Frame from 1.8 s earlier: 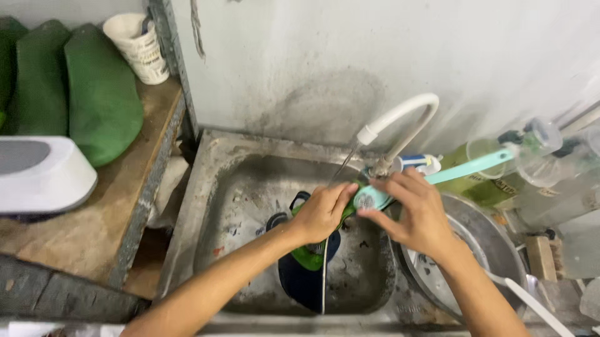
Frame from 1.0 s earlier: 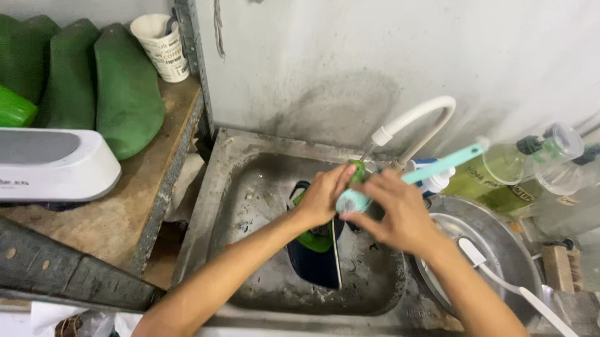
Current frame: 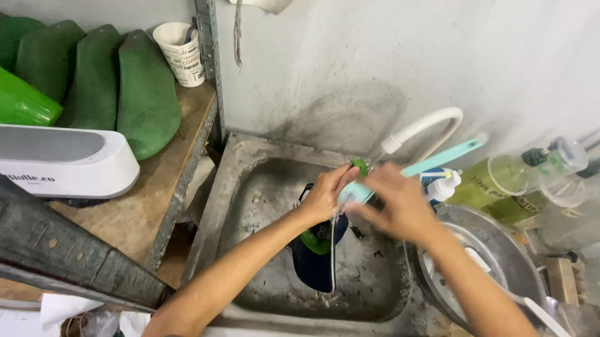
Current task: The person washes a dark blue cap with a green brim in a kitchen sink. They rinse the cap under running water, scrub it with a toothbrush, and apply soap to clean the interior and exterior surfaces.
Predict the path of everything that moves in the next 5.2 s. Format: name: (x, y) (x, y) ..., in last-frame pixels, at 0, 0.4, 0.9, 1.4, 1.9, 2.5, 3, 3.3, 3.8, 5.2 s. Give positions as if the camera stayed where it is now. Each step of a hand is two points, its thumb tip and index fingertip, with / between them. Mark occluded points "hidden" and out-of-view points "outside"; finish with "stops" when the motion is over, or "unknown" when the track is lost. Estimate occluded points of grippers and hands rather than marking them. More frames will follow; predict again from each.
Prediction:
dark blue cap with green band: (317, 242) (319, 243) (346, 245) (321, 258) (325, 254) (329, 260) (352, 232) (347, 223) (347, 208) (342, 183)
teal long-handled scrub brush: (412, 169) (457, 172) (418, 177) (424, 182) (444, 178) (455, 193) (418, 192) (409, 186) (422, 175) (372, 209)
left hand: (365, 198)/(355, 185) (354, 170)/(355, 180) (369, 190)/(351, 164) (344, 193)/(342, 176) (355, 204)/(361, 203) (348, 199)/(350, 200) (348, 176)/(350, 163) (345, 188)/(345, 157) (328, 166)/(333, 172) (319, 172)/(322, 175)
right hand: (346, 207)/(353, 188) (373, 182)/(403, 161) (365, 180)/(375, 182) (376, 189)/(384, 166) (381, 193)/(381, 172) (384, 192)/(401, 169) (374, 214)/(380, 199) (369, 206)/(372, 195) (381, 188)/(383, 172) (355, 207)/(374, 210)

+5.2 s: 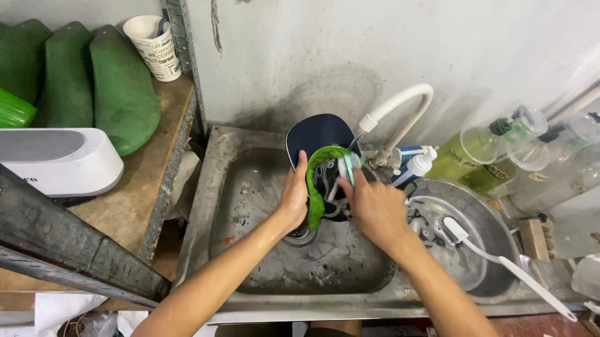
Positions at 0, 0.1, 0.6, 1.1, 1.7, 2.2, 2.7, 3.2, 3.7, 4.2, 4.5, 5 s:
dark blue cap with green band: (324, 165) (326, 168) (352, 157) (360, 159) (341, 160) (337, 161) (335, 177) (337, 181) (327, 177) (324, 184) (319, 165) (298, 182)
teal long-handled scrub brush: (354, 185) (350, 182) (357, 217) (354, 210) (365, 206) (357, 210) (369, 201) (354, 204) (375, 198) (368, 193) (353, 209) (338, 224)
left hand: (301, 155)/(306, 159) (311, 151)/(330, 157) (328, 160)/(340, 160) (328, 151)/(342, 164) (308, 148)/(318, 157) (305, 150)/(313, 160) (317, 156)/(321, 165) (321, 165)/(320, 180) (304, 159)/(303, 163) (302, 157)/(286, 153) (328, 178)/(320, 175) (310, 181)/(305, 180)
right hand: (338, 185)/(356, 187) (343, 178)/(352, 158) (338, 198)/(332, 197) (342, 194)/(336, 191) (339, 190)/(335, 173) (329, 199)/(324, 180) (353, 174)/(366, 160) (340, 184)/(349, 183) (359, 178)/(377, 173) (352, 166)/(357, 189) (348, 175)/(350, 191) (325, 189)/(331, 200)

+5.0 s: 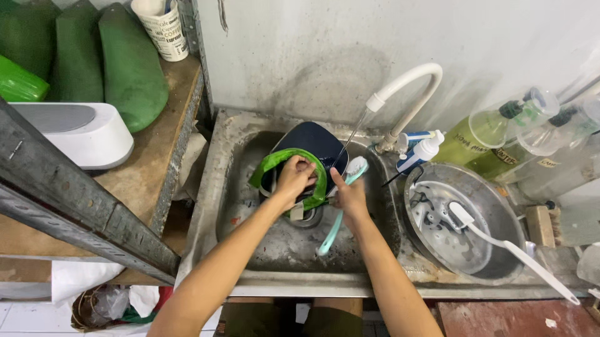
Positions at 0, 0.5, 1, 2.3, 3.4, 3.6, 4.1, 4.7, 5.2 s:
dark blue cap with green band: (304, 163) (315, 167) (308, 175) (307, 177) (318, 189) (320, 186) (324, 184) (333, 173) (335, 160)
teal long-handled scrub brush: (342, 204) (347, 193) (339, 202) (341, 188) (404, 189) (385, 176) (387, 186) (380, 165) (372, 157)
left hand: (316, 162)/(311, 162) (328, 173)/(326, 171) (322, 178)/(320, 178) (328, 189)/(331, 186) (328, 197)/(328, 196) (330, 194)/(330, 192) (334, 193)/(336, 194) (339, 176)/(344, 182) (337, 165)/(342, 168)
right hand: (330, 169)/(336, 182) (340, 190)/(347, 174) (340, 202)/(335, 194) (334, 182)/(330, 172) (400, 173)/(397, 155) (379, 178)/(368, 159) (359, 203)/(351, 200) (351, 187)/(355, 185) (342, 183)/(346, 181)

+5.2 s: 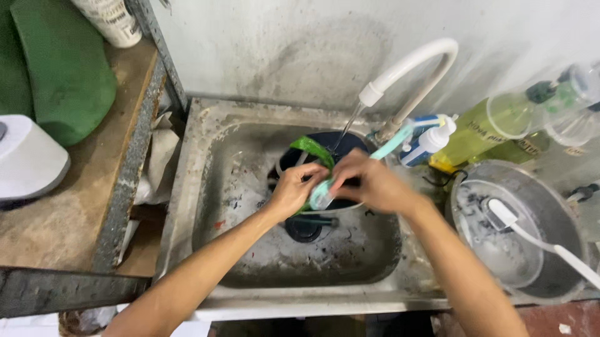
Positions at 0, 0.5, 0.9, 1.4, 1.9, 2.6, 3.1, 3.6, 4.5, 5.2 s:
dark blue cap with green band: (323, 163) (318, 151) (321, 155) (319, 152) (324, 156) (329, 156) (320, 151) (311, 143) (321, 153) (333, 151)
teal long-handled scrub brush: (366, 164) (368, 147) (381, 145) (383, 133) (391, 127) (367, 146) (411, 132) (374, 154) (382, 167) (378, 172)
left hand: (326, 170)/(333, 171) (323, 165)/(328, 164) (323, 161)/(329, 167) (319, 158)/(326, 160) (320, 159)/(329, 161) (323, 162)/(334, 163) (313, 154)/(319, 154) (314, 150)/(313, 142) (318, 152)/(316, 145) (292, 133)/(310, 141)
right hand: (330, 196)/(334, 194) (332, 183)/(336, 176) (341, 175)/(344, 172) (342, 168)/(346, 163) (348, 164)/(352, 156) (330, 186)/(333, 177) (361, 129)/(366, 120) (326, 160)/(345, 173) (361, 161)/(361, 166) (377, 151)/(381, 164)

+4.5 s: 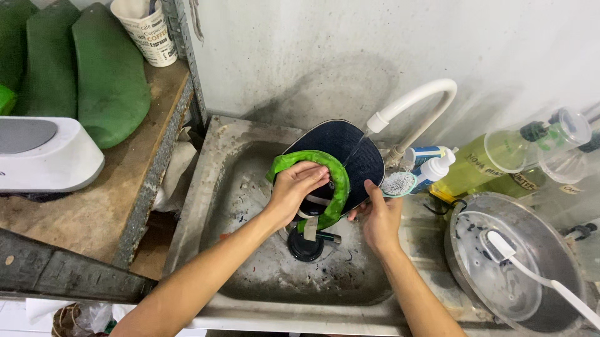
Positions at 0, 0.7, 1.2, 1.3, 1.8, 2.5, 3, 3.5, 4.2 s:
dark blue cap with green band: (330, 172) (342, 172) (324, 198) (321, 196) (331, 180) (332, 173) (351, 179) stops
teal long-handled scrub brush: (386, 189) (383, 194) (385, 186) (387, 193) (350, 217) (337, 239) (357, 240) (349, 237) (352, 232)
left hand: (327, 171)/(325, 165) (308, 151)/(322, 160) (314, 166)/(322, 171) (307, 156)/(314, 164) (308, 163)/(307, 167) (306, 165)/(313, 167) (331, 170)/(328, 166) (323, 179)/(329, 178) (329, 174)/(325, 170)
right hand: (367, 183)/(366, 187) (382, 174)/(385, 186) (364, 177)/(367, 189) (377, 171)/(374, 168) (334, 197)/(343, 173) (316, 216)/(314, 200) (339, 213)/(335, 205) (332, 211)/(330, 197) (338, 209)/(339, 193)

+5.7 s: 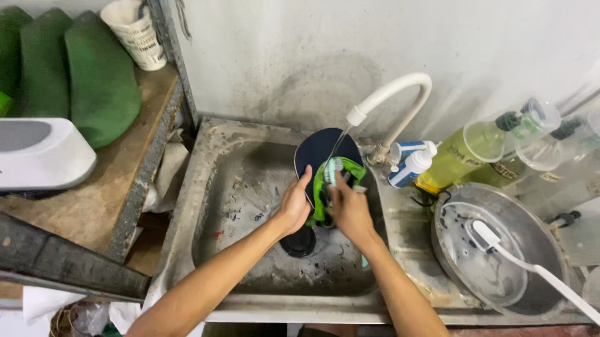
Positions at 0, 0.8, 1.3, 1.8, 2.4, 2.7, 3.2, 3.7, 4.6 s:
dark blue cap with green band: (330, 170) (323, 188) (308, 218) (308, 225) (322, 202) (318, 196) (316, 191) (309, 201) (274, 235)
teal long-handled scrub brush: (345, 208) (372, 201) (354, 208) (358, 209) (388, 206) (398, 207) (404, 235) stops
white and blue soap pump bottle: (411, 168) (411, 168) (411, 168) (411, 168) (411, 168) (411, 168) (412, 165) (345, 195) (296, 209)
left hand: (305, 168)/(311, 171) (299, 154)/(300, 162) (320, 187)/(312, 176) (311, 190)/(312, 191) (306, 172)/(313, 166) (301, 167)/(306, 158) (299, 172)/(301, 154) (302, 174)/(305, 160) (265, 202)/(270, 187)
right hand: (328, 190)/(329, 175) (366, 174)/(369, 194) (343, 183)/(342, 197) (338, 192)/(340, 190) (382, 188)/(380, 184) (405, 210)/(412, 202) (398, 158)/(440, 150) (331, 197)/(335, 159) (285, 213)/(282, 186)

